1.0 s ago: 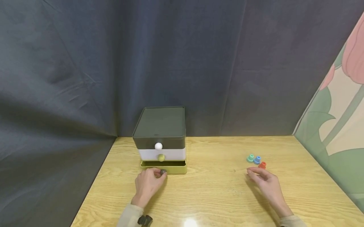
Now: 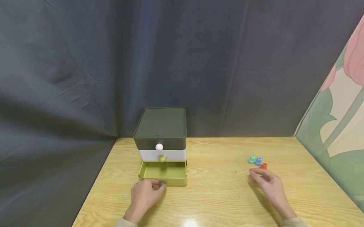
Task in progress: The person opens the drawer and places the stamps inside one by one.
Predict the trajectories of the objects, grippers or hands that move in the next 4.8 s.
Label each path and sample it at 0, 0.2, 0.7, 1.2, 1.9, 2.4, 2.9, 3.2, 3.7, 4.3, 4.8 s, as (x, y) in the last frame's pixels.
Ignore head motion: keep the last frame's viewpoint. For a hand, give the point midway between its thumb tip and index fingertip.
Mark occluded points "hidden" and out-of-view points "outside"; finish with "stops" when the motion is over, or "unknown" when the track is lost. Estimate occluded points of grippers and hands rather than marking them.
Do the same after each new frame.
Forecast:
left hand: (168, 185) (168, 188) (157, 182) (146, 172) stops
right hand: (255, 171) (256, 171) (258, 171) (261, 170) (271, 166) (272, 164) (269, 166) stops

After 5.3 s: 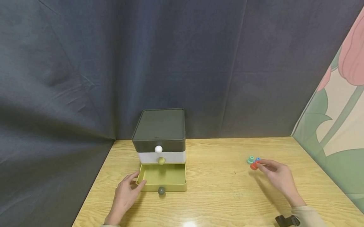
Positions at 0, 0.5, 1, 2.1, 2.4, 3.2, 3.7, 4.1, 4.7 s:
red stamp: (255, 166) (248, 166) (241, 167) (219, 169) (212, 170) (196, 173) (187, 174) (179, 174) (164, 175)
right hand: (261, 163) (255, 163) (247, 164) (225, 166) (218, 167) (202, 171) (192, 172) (183, 172) (168, 173)

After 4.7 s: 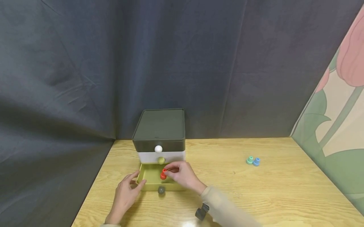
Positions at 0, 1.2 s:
red stamp: (164, 175) (156, 179)
right hand: (168, 173) (161, 176)

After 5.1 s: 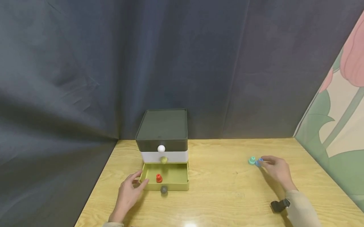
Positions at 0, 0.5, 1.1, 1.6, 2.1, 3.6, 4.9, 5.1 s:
blue stamp: (259, 163) (260, 162) (260, 162) (258, 161) (251, 161) (200, 169) (186, 170) (183, 171)
right hand: (265, 159) (265, 159) (266, 158) (264, 157) (256, 157) (205, 166) (191, 168) (189, 169)

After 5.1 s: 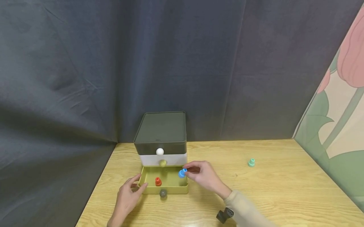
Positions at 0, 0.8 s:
blue stamp: (183, 173) (171, 176)
right hand: (188, 172) (175, 174)

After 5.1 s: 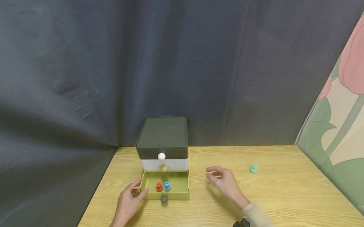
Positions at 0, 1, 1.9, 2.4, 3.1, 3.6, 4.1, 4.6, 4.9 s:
mint green stamp: (254, 168) (254, 168) (254, 168) (254, 168) (253, 168) (251, 167) (246, 168) (240, 170) (235, 171)
right hand: (210, 173) (237, 168) (252, 164) (258, 164) (258, 165) (256, 165) (250, 166) (245, 167) (240, 168)

